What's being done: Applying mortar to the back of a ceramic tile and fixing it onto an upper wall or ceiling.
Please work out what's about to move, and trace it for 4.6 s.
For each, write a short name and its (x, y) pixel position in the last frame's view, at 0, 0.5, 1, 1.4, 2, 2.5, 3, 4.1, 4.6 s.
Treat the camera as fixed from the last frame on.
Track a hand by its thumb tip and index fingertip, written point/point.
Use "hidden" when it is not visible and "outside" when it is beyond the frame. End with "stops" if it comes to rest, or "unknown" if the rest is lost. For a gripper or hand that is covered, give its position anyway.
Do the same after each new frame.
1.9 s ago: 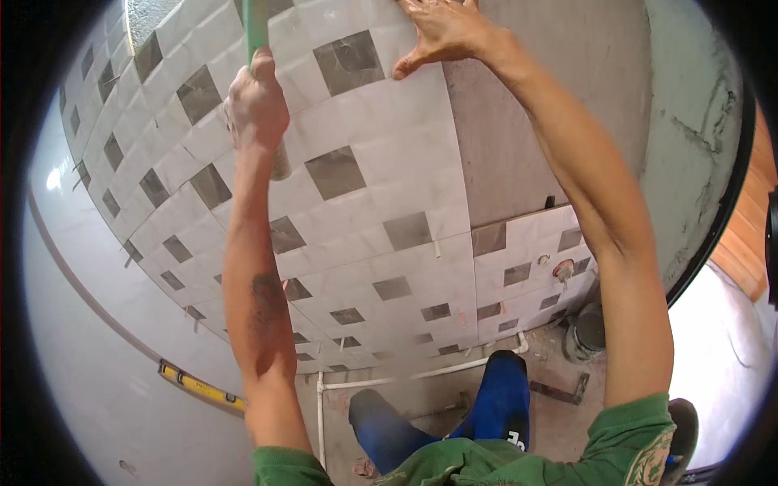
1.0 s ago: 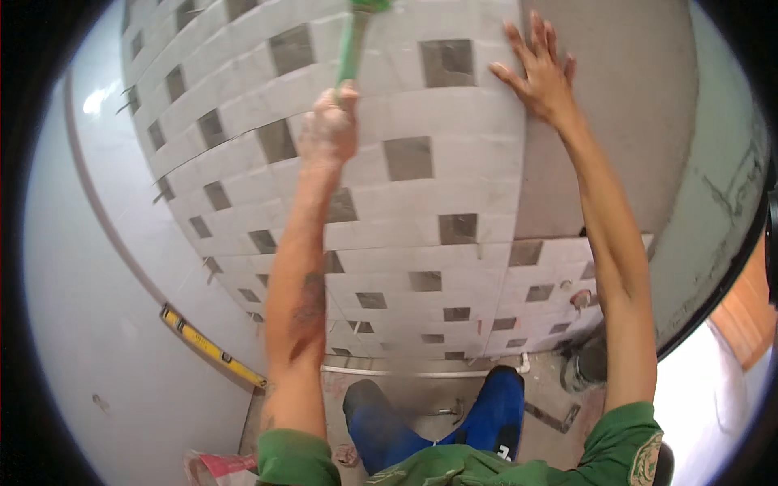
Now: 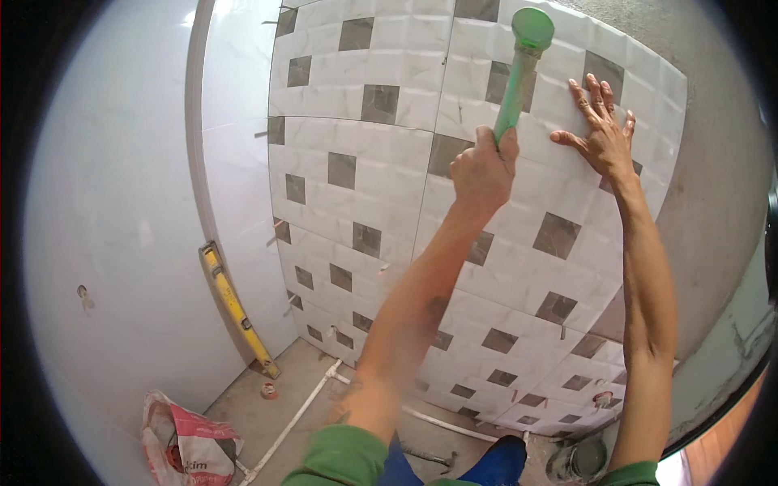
green rubber mallet: (517, 85) (518, 86) (396, 292) (395, 323) (408, 320) (493, 131) (507, 71) (387, 243) (389, 234)
left hand: (509, 134)/(492, 145) (515, 120)/(496, 137) (396, 333)/(391, 332) (394, 362)/(394, 367) (397, 364)/(397, 366) (479, 186)/(465, 188) (503, 115)/(485, 130) (400, 295)/(397, 290) (407, 282)/(410, 287)
right hand: (555, 137)/(573, 81) (556, 132)/(571, 83) (446, 130)/(439, 98) (448, 110)/(447, 69) (450, 78)/(457, 14) (572, 140)/(594, 79) (568, 135)/(591, 75) (444, 166)/(443, 129) (537, 204)/(549, 170)

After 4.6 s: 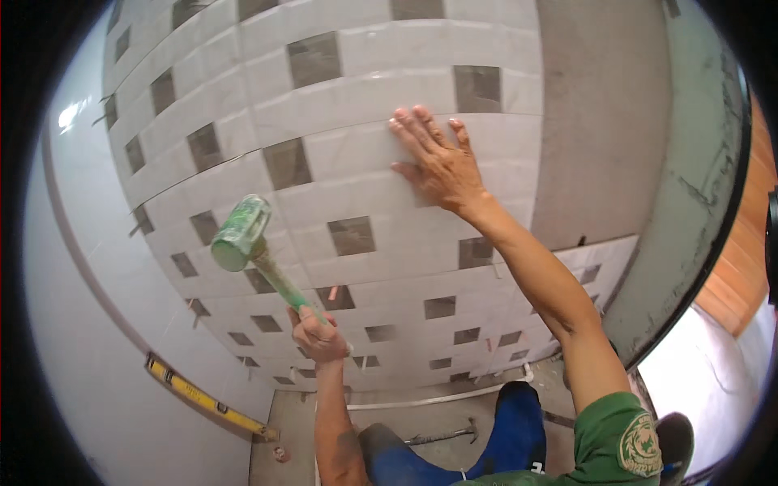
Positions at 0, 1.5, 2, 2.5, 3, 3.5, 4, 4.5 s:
green rubber mallet: (270, 270) (334, 95) (351, 92) (381, 88) (311, 169) (358, 335) (359, 352) (366, 352)
left hand: (309, 306)/(318, 308) (344, 135)/(338, 160) (362, 131)/(351, 158) (385, 129)/(374, 150) (331, 215)/(327, 230) (376, 370)/(373, 369) (369, 384)/(371, 384) (378, 390)/(379, 393)
right hand: (399, 164)/(394, 122) (490, 150)/(521, 111) (490, 148)/(519, 113) (490, 148)/(519, 115) (371, 106)/(359, 52) (301, 170)/(275, 141) (300, 172)/(275, 142) (322, 173)/(300, 141)

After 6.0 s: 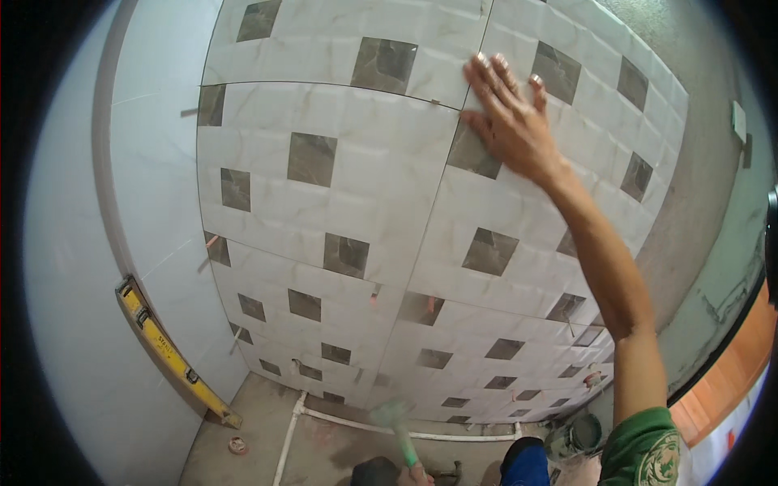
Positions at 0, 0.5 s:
right hand: (470, 111)/(471, 69) (573, 192)/(593, 159)

